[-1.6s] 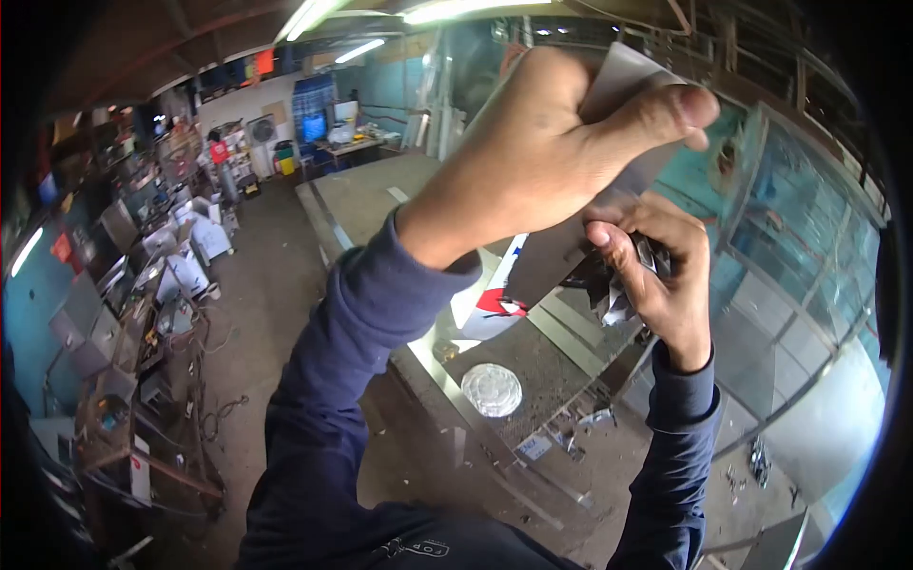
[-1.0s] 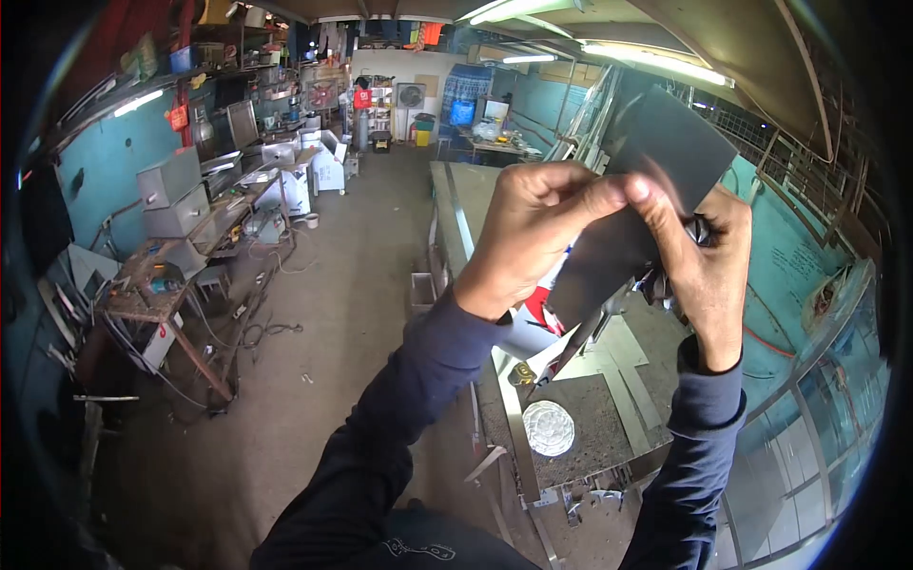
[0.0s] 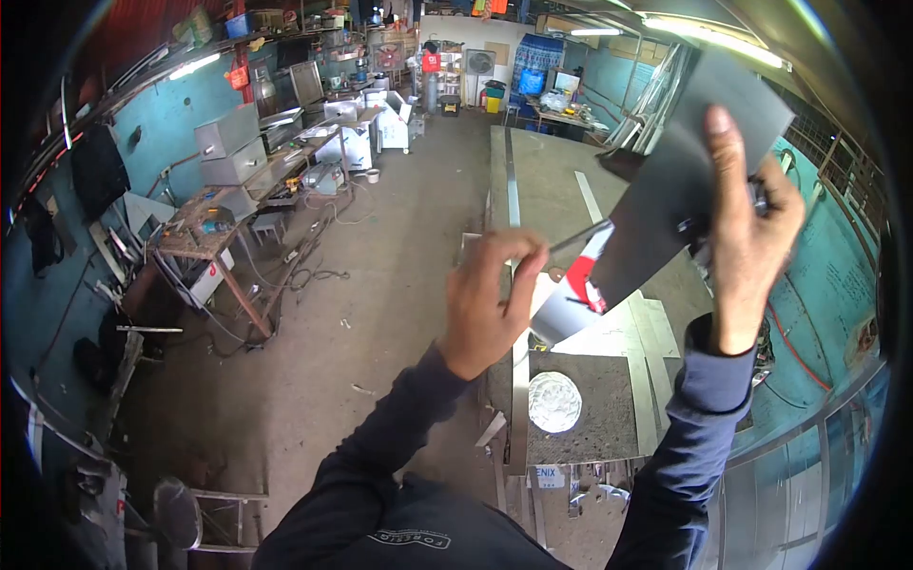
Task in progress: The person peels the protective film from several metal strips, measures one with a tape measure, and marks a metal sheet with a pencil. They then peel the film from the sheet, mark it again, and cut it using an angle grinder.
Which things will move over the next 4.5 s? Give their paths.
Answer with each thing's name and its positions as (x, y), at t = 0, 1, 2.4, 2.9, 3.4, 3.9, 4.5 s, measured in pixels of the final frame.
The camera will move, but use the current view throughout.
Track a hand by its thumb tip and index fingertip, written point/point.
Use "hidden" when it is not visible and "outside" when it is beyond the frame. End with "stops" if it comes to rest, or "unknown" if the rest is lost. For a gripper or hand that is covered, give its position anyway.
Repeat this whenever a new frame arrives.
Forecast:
metal strip with torn white film: (621, 264) (669, 368) (638, 403) (652, 403) (647, 410) (628, 425) (525, 486)
crumpled wad of protective film: (720, 221) (779, 373) (558, 545) (591, 552) outside outside outside
left hand: (529, 249)/(527, 245) (620, 405)/(610, 420) (556, 501)/(555, 498) (611, 529)/(619, 511) (615, 488)/(609, 498) (575, 497)/(571, 501) outside
right hand: (706, 124)/(708, 133) (826, 321)/(843, 295) (601, 532)/(585, 528) (609, 531)/(596, 529) outside outside (534, 561)/(520, 559)

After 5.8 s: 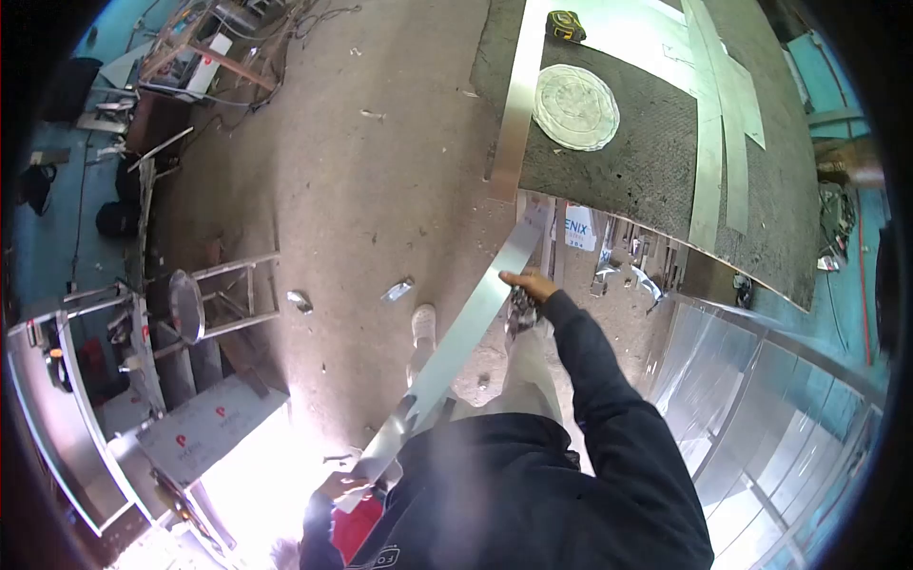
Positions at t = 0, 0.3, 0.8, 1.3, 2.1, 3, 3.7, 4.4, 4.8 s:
metal strip with torn white film: (464, 331) (506, 319) (567, 230) (614, 234) stops
yellow and black tape measure: (565, 26) hidden hidden hidden hidden (619, 266) (581, 265) (540, 266) (549, 271)
crumpled wad of protective film: (521, 306) (586, 270) (641, 461) (647, 412) (655, 386) (614, 294) (615, 296) (595, 304) (595, 307)
left hand: (359, 476)/(366, 473) (467, 415)/(464, 413) (575, 270)/(568, 270) (657, 133)/(642, 117) (605, 87)/(592, 70) (628, 281)/(623, 259) (598, 273)/(586, 268) (560, 266)/(551, 267) (569, 270)/(560, 272)
right hand: (502, 269)/(504, 276) (581, 248)/(579, 246) (651, 434)/(644, 441) (650, 391)/(651, 393) (659, 369)/(663, 362) (622, 275)/(618, 267) (624, 276)/(619, 277) (591, 295)/(605, 285) (592, 291)/(600, 287)

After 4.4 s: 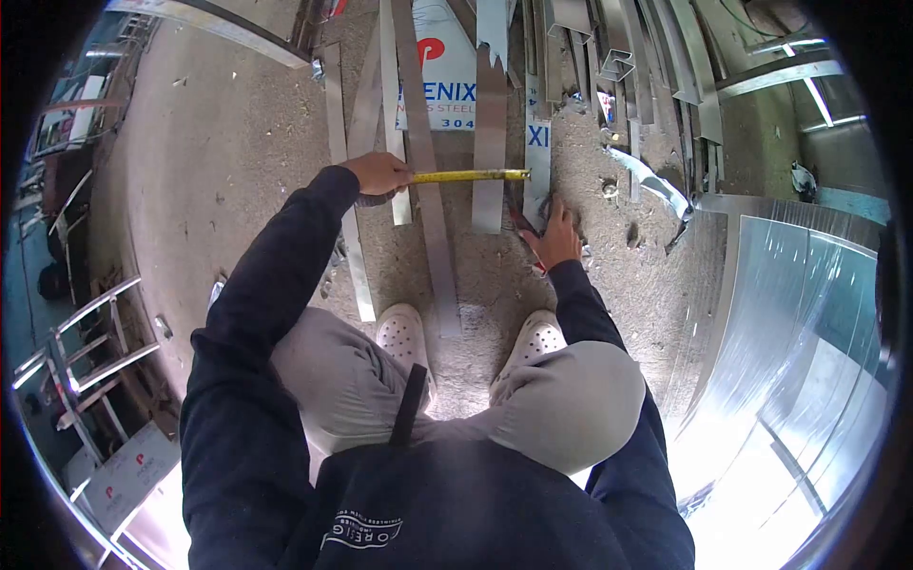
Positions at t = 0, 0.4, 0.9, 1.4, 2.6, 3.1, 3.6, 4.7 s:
long metal strip with blue-lettered film: (536, 93) (537, 90) (538, 84) (537, 83) (515, 43) (650, 4) hidden hidden
yellow and black tape measure: (378, 190) (405, 196) (418, 175) (416, 185) (409, 141) (353, 131) (151, 502) hidden
crumpled wad of protective film: (542, 249) (550, 255) (542, 262) (541, 262) (519, 235) (609, 417) hidden hidden
left hand: (412, 174)/(399, 185) (440, 179)/(425, 191) (443, 165)/(436, 165) (441, 174)/(437, 172) (437, 109)/(439, 126) (377, 87)/(387, 107) (126, 460)/(158, 470) unknown
right hand: (527, 230)/(558, 202) (534, 222)/(555, 211) (545, 213)/(538, 217) (545, 213)/(539, 219) (506, 187)/(492, 192) (592, 347)/(579, 367) unknown

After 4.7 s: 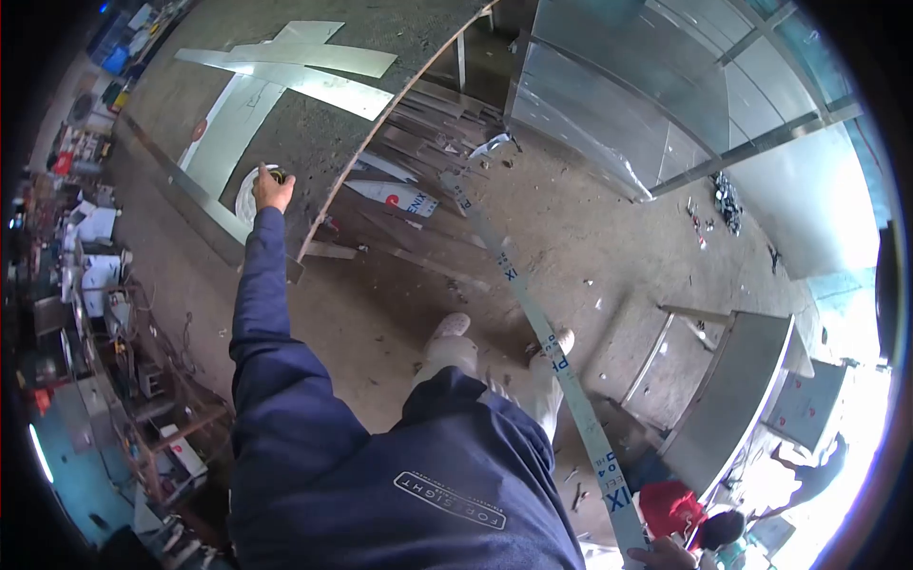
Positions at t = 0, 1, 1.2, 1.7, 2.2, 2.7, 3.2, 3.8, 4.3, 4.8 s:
long metal strip with blue-lettered film: (542, 331) (426, 541) (419, 564) (223, 470) (127, 289) (143, 213) (165, 198) (174, 219) (166, 217) (162, 195)
crumpled wad of protective film: (688, 549) hidden hidden hidden hidden hidden (254, 340) (237, 314) (226, 304) (221, 271)
left hand: (292, 171)/(261, 156) (450, 469)/(456, 472) (429, 537)/(430, 534) (182, 464)/(171, 455) (111, 267)/(109, 258) (127, 201)/(126, 194) (214, 294)/(227, 291) (226, 306)/(247, 300) (227, 301)/(235, 290) (238, 296)/(245, 287)
right hand: (647, 551)/(643, 552) outside outside (321, 559)/(329, 549) (263, 479)/(273, 469) (337, 396)/(349, 389) (232, 316)/(248, 312) (226, 318)/(222, 289) (212, 290)/(214, 290) unknown

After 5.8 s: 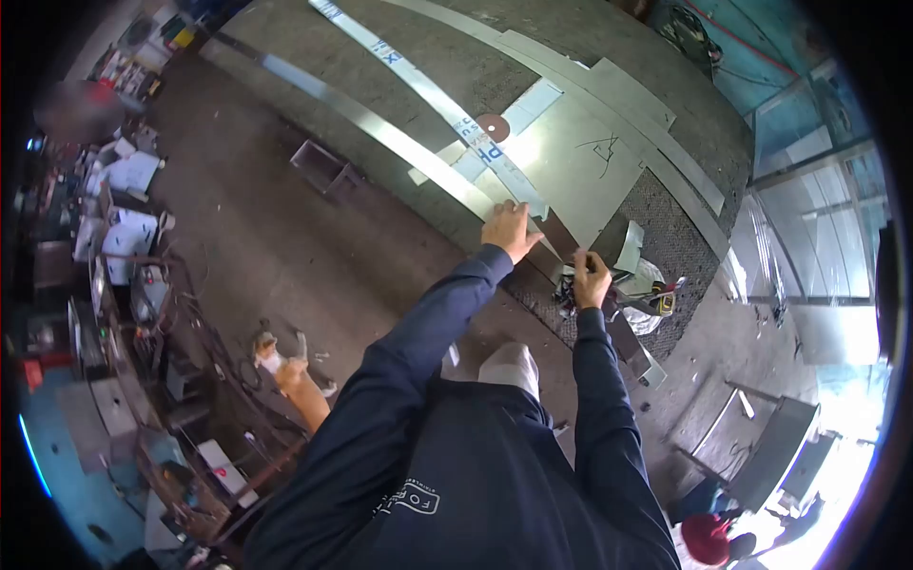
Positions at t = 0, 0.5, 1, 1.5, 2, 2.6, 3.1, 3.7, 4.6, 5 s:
long metal strip with blue-lettered film: (478, 140) (501, 117) (475, 105) (427, 63) (389, 33) (356, 47) (354, 50) stops
crumpled wad of protective film: (573, 292) (591, 280) (581, 272) (515, 216) (369, 211) (350, 204) (351, 167) (371, 164) (388, 191) (384, 139)
left hand: (539, 230)/(525, 203) (543, 199)/(536, 196) outside (421, 93)/(425, 99) (392, 57)/(399, 46) (366, 80)/(371, 71) (382, 83)/(379, 81) outside unknown
right hand: (581, 247)/(580, 251) (588, 249)/(587, 255) (587, 254)/(585, 255) (539, 183)/(518, 196) (362, 187)/(362, 202) (379, 169)/(387, 177) (362, 151)/(382, 141) (376, 157)/(380, 156) (390, 172)/(415, 178) (393, 133)/(398, 133)

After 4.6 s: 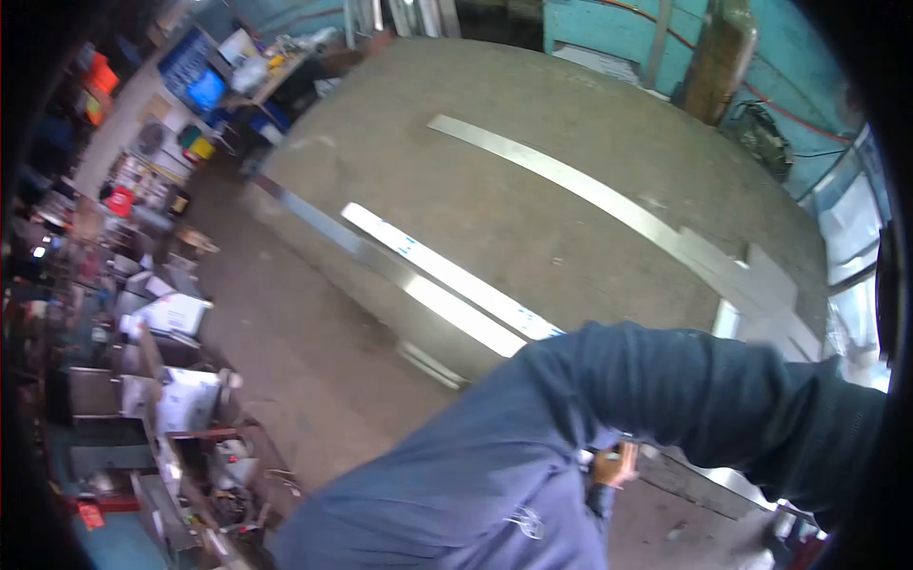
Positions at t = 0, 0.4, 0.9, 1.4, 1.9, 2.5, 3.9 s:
long metal strip with blue-lettered film: (528, 322) (528, 322) (528, 322) (528, 322) (528, 322) (528, 322) (495, 302)
crumpled wad of protective film: (606, 456) (631, 439) (612, 392) (612, 386) (609, 391) (618, 392) (492, 315)
piece of white film with blue lettering: hidden hidden (488, 296) (494, 276) (445, 272) (283, 189) (211, 153)
right hand: (607, 439)/(626, 435) (641, 432)/(645, 431) (609, 381)/(619, 356) (608, 380)/(619, 357) (606, 380)/(613, 356) (605, 374)/(608, 354) (470, 299)/(475, 272)

